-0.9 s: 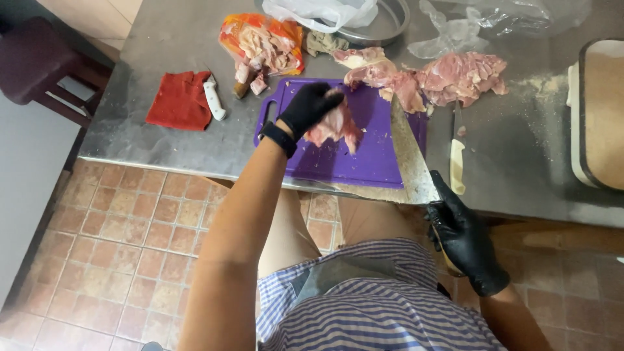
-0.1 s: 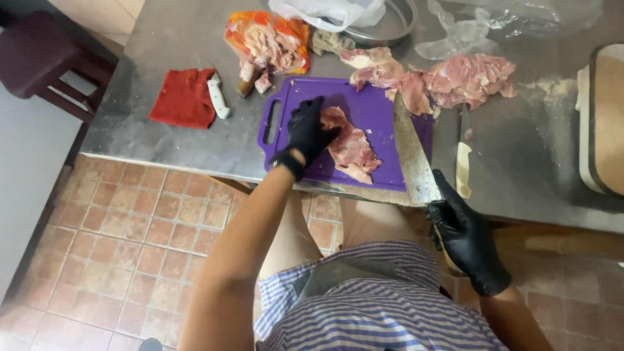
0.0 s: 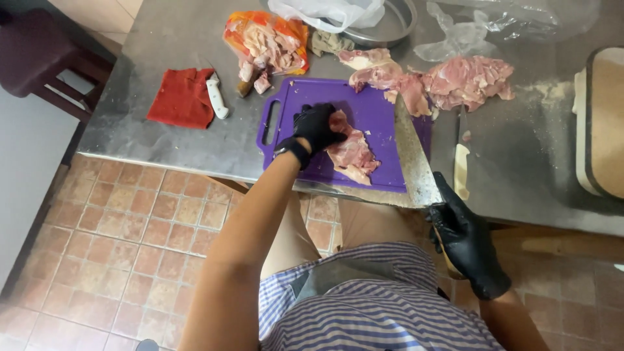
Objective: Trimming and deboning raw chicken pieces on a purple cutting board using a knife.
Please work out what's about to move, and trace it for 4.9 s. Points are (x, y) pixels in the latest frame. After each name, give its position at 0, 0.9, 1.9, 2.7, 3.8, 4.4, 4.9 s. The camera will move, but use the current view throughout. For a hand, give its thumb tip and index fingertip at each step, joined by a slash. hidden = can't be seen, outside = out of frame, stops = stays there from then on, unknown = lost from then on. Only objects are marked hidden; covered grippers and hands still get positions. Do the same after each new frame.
large wooden-handled knife: (422, 184) (517, 154) (533, 143) (530, 141) (525, 141) (518, 141) (521, 151)
cream-handled boning knife: (461, 150) (461, 150) (461, 150) (461, 150) (461, 150) (461, 150) (460, 129)
pink boneless chicken piece: (350, 149) (352, 122) (413, 96) (409, 90) stops
chicken piece with pale skin: (370, 67) (370, 67) (370, 67) hidden (302, 101) (297, 104) (297, 104)
tiny pink meat scrap: (466, 136) (466, 136) (466, 136) (466, 136) (466, 136) (466, 136) (453, 130)
left hand: (349, 140)/(336, 114) (340, 114)/(334, 110) (397, 102)/(413, 90) (377, 73)/(378, 48) (324, 115)/(298, 70) (401, 151)/(403, 140) (472, 165)/(462, 139)
right hand: (432, 211)/(435, 180) (503, 180)/(517, 162) (517, 173)/(547, 150) (520, 173)/(525, 166) (506, 162)/(523, 150) (511, 166)/(537, 143) (522, 166)/(535, 155)

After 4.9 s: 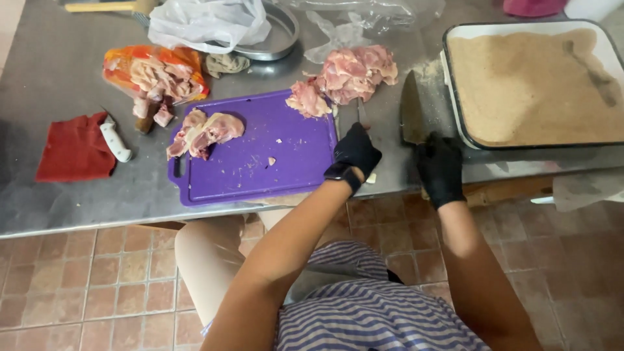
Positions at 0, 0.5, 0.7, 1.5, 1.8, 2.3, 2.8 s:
cream-handled boning knife: (360, 125) (329, 140) (304, 150) (302, 171) (354, 166) (334, 180) (297, 166)
tiny pink meat scrap: (349, 125) (332, 125) (304, 132) (272, 125) hidden hidden hidden
left hand: (380, 154)/(367, 133) (337, 140)/(319, 131) (311, 141)/(279, 119) (278, 128)/(257, 104) (319, 101)/(295, 65) (286, 111)/(270, 75) (195, 155)/(172, 141)
right hand: (418, 144)/(426, 132) (345, 176)/(341, 156) (331, 186)/(322, 162) (336, 209)/(327, 180) (378, 208)/(374, 180) (357, 209)/(357, 185) (325, 186)/(321, 170)

